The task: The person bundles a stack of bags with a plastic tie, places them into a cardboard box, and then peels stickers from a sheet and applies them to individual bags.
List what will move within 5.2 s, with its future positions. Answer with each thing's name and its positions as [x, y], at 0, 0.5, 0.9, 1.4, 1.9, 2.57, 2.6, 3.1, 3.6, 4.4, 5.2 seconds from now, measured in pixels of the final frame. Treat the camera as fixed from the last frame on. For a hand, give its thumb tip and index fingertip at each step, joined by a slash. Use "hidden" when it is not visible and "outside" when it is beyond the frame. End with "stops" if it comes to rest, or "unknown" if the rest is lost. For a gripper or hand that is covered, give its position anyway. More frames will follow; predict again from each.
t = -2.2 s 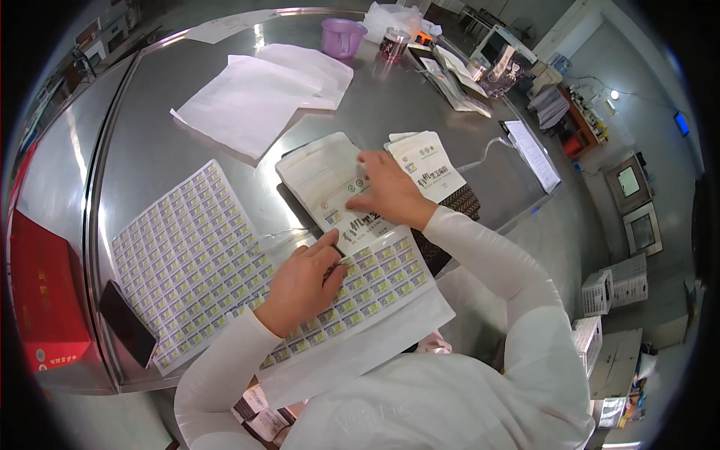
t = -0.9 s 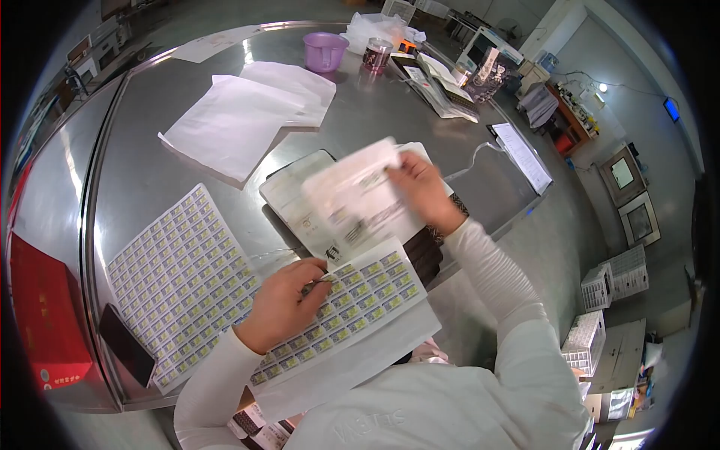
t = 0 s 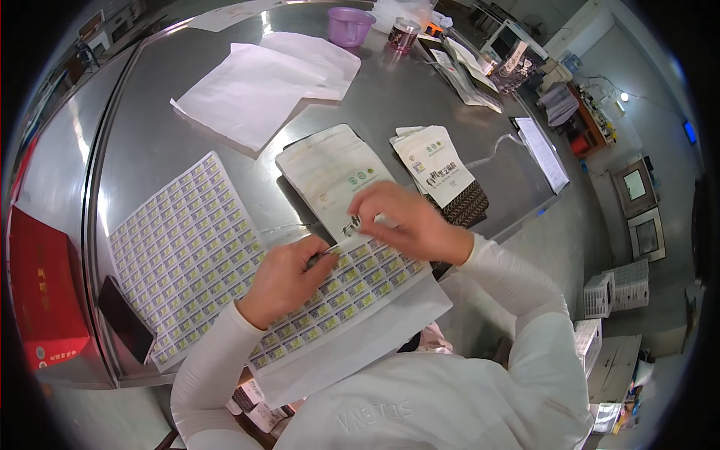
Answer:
white printed pouch: [351, 189] [351, 189] [351, 189] [360, 207] [368, 207] [443, 170] stops
white printed pouch: hidden hidden hidden hidden [343, 185] [343, 185] [343, 185] [343, 185] [343, 185] [354, 202] [356, 199]
small sticker: [356, 220] [333, 215] [333, 214] [334, 213] [335, 212] [417, 168] stops
small sticker: hidden hidden hidden hidden hidden hidden hidden [351, 221] [331, 213] stops
left hand: [332, 262]/[325, 261] [338, 269]/[327, 266] [337, 268]/[327, 267] [338, 272]/[327, 269] [339, 267]/[331, 264] [345, 256]/[336, 251] [343, 256]/[333, 251] [318, 257]/[313, 255] [328, 267]/[322, 262] [333, 266]/[325, 263] [337, 266]/[327, 264]
right hand: [359, 232]/[363, 224] [339, 210]/[346, 210] [337, 211]/[344, 207] [360, 195]/[373, 154] [383, 173]/[385, 159] [367, 250]/[364, 229] [367, 251]/[366, 232] [362, 230]/[363, 218] [337, 209]/[346, 209] [362, 194]/[378, 149] [356, 184]/[371, 147]

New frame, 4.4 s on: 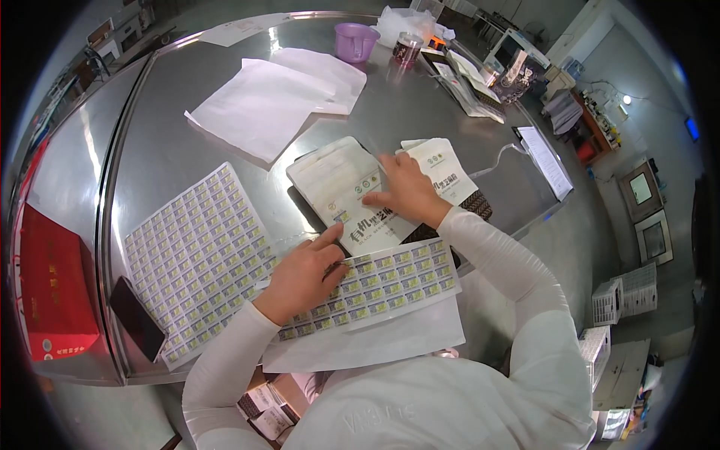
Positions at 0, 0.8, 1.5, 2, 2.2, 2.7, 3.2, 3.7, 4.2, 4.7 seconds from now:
partly used sticker sheet: [367, 304] [367, 302] [369, 300] [368, 299] [368, 299] [369, 296] [378, 295] [379, 283] [381, 282] [382, 294]
white printed pouch: [362, 211] [364, 208] [371, 205] [371, 204] [370, 204] [376, 203] [450, 178] stops
small sticker: [341, 217] [342, 218] [341, 218] [339, 218] [340, 219] [345, 215] [424, 173] stops
small sticker: hidden hidden hidden hidden hidden hidden hidden hidden [376, 216] [339, 213]
left hand: [342, 270]/[335, 267] [346, 271]/[336, 268] [346, 271]/[337, 268] [345, 272]/[337, 269] [346, 271]/[338, 268] [344, 272]/[340, 266] [346, 265]/[339, 263] [331, 255]/[323, 253] [327, 259]/[322, 258] [336, 264]/[329, 260]
right hand: [370, 203]/[384, 161] [364, 195]/[378, 159] [370, 174]/[373, 138] [371, 175]/[373, 138] [372, 175]/[370, 145] [382, 169]/[382, 162] [444, 135]/[450, 121] [383, 245]/[385, 232] [381, 218]/[386, 213] [343, 212]/[352, 209]

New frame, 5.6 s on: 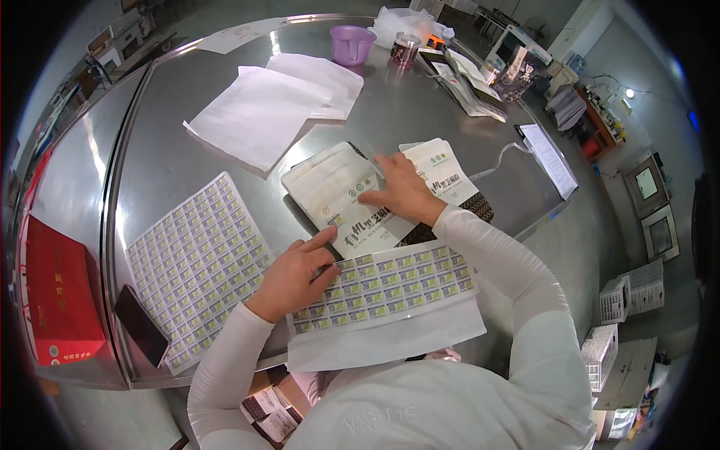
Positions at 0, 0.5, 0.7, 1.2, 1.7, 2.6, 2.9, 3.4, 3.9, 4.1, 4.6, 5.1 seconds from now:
partly used sticker sheet: [385, 304] [384, 301] [385, 297] [389, 279] [389, 280] [392, 278] [394, 284] [392, 285] [396, 284] [396, 279] [402, 283] [399, 286]
white printed pouch: [358, 214] [388, 193] [436, 183] [437, 180] [437, 180] [437, 180] [437, 180] [437, 180] [437, 180] [437, 180] [437, 180] hidden
white printed pouch: hidden [337, 199] [337, 199] [337, 199] [337, 199] [337, 199] [337, 199] [337, 199] [337, 199] [350, 205] [377, 192] [436, 178]
small sticker: [336, 220] [367, 198] [409, 179] [410, 181] [410, 181] [410, 181] [410, 181] [410, 181] hidden hidden hidden hidden
small sticker: hidden hidden hidden hidden [368, 228] [366, 202] [334, 217] [330, 221] [333, 220] [334, 220] [350, 200] [382, 187]
left hand: [335, 274]/[329, 270] [334, 272]/[329, 270] [332, 272]/[327, 270] [322, 261]/[316, 258] [321, 258]/[314, 260] [321, 256]/[321, 256] [326, 265]/[324, 260] [328, 266]/[324, 261] [328, 268]/[325, 265] [330, 268]/[323, 265] [331, 268]/[326, 262] [330, 262]/[327, 262]
right hand: [364, 201]/[379, 159] [400, 148]/[398, 148] [432, 141]/[436, 137] [367, 248]/[367, 233] [375, 235]/[376, 226] [373, 206]/[379, 202] [340, 214]/[345, 212] [334, 221]/[341, 213] [352, 204]/[362, 165] [363, 203]/[375, 161] [389, 164]/[387, 159] [378, 215]/[373, 195]

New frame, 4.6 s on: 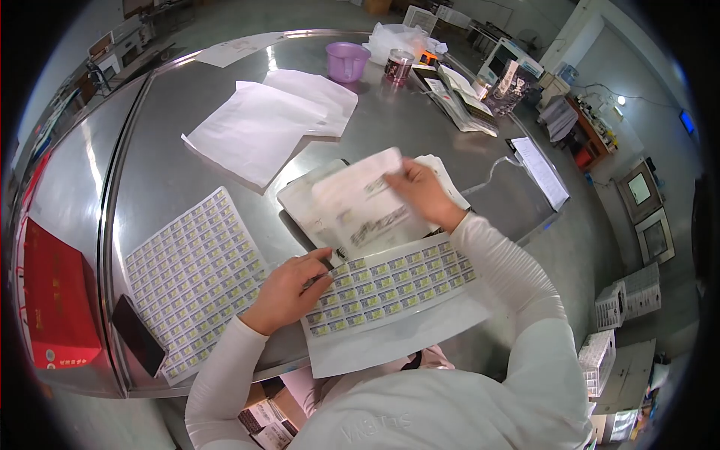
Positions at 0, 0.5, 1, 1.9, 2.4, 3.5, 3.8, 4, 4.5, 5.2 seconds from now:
white printed pouch: [371, 209] [429, 195] [429, 195] [429, 195] [429, 195] hidden hidden hidden hidden hidden
small sticker: [345, 217] [376, 204] [404, 193] [404, 193] [404, 193] hidden hidden hidden hidden hidden
small sticker: hidden hidden [360, 251] [325, 235] [326, 238] [404, 195] stops
small sticker: hidden hidden hidden hidden hidden hidden hidden hidden [350, 254] [330, 234]
right hand: [383, 182]/[381, 176] [372, 231]/[368, 212] [366, 262]/[364, 247] [330, 233]/[335, 228] [331, 235]/[331, 214] [403, 172]/[407, 153] [388, 256]/[374, 228] [405, 244]/[393, 218] [360, 264]/[363, 256] [335, 231]/[341, 228]

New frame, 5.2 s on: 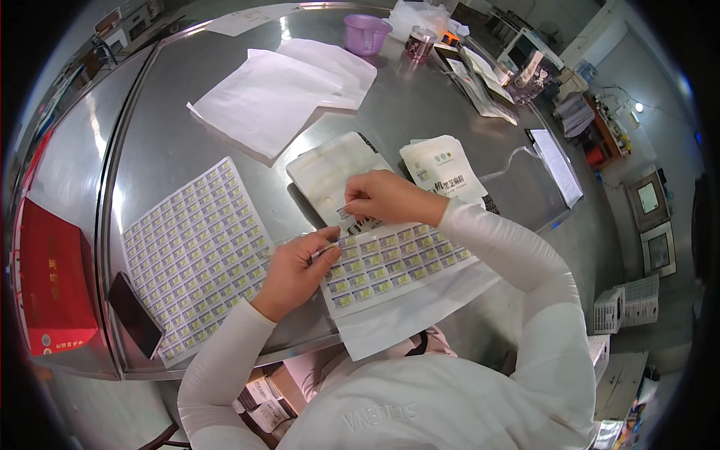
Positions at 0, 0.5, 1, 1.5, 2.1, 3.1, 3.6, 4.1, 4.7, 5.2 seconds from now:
white printed pouch: [347, 187] [347, 187] [347, 187] [372, 202] [434, 168] [434, 168] [434, 168] [434, 168] hidden hidden
white printed pouch: hidden hidden hidden [347, 190] [347, 190] [347, 190] [347, 190] [356, 195] [430, 168] [426, 167]
small sticker: [343, 213] [336, 213] [339, 211] [339, 213] hidden [411, 173] [411, 173] hidden hidden hidden
small sticker: hidden hidden hidden hidden hidden [338, 211] [334, 212] [337, 209] [408, 166] [404, 169]
right hand: [349, 210]/[355, 207] [341, 211]/[350, 208] [353, 201]/[365, 173] [379, 180]/[383, 168] [390, 190]/[387, 170] [343, 208]/[351, 207] [335, 210]/[345, 203] [366, 194]/[384, 155] [440, 135]/[445, 125] [343, 250]/[341, 242]

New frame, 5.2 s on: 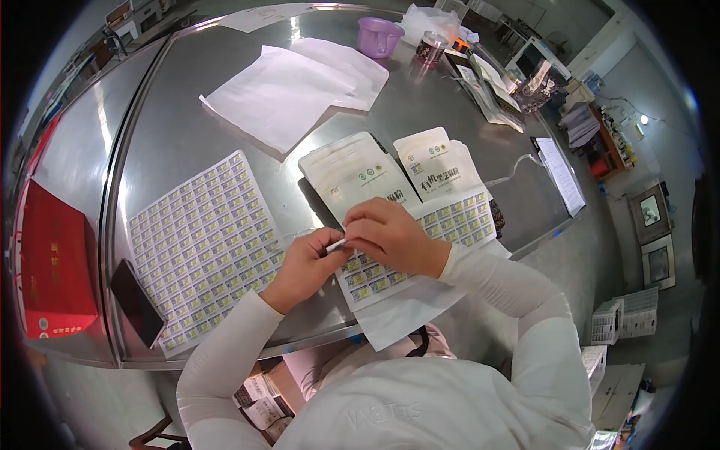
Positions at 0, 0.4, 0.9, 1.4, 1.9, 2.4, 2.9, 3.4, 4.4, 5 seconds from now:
partly used sticker sheet: [416, 265] [417, 265] [417, 266] [421, 265] [425, 264] [426, 268] [406, 253] [402, 271] [389, 297] [369, 292]
white printed pouch: [360, 184] [360, 184] [360, 184] [360, 184] [367, 194] [442, 171] [452, 178] stops
small sticker: hidden [357, 223] [345, 207] [342, 210] [345, 203] [412, 162] [428, 172] stops
small sticker: hidden hidden hidden hidden hidden hidden hidden hidden [437, 223] [419, 207]
left hand: [349, 250]/[353, 245] [350, 256]/[352, 251] [350, 257]/[349, 253] [351, 256]/[348, 253] [350, 255]/[343, 251] [347, 253]/[345, 254] [320, 236]/[316, 243] [299, 266]/[294, 274] [373, 266]/[362, 262] [358, 257]/[349, 254]
right hand: [352, 245]/[351, 237] [357, 220]/[361, 216] [349, 201]/[357, 196] [343, 207]/[349, 191] [371, 193]/[391, 158] [449, 143]/[447, 137] [472, 189]/[469, 171] [459, 218]/[456, 199] [436, 232]/[441, 226] [426, 209]/[429, 207]

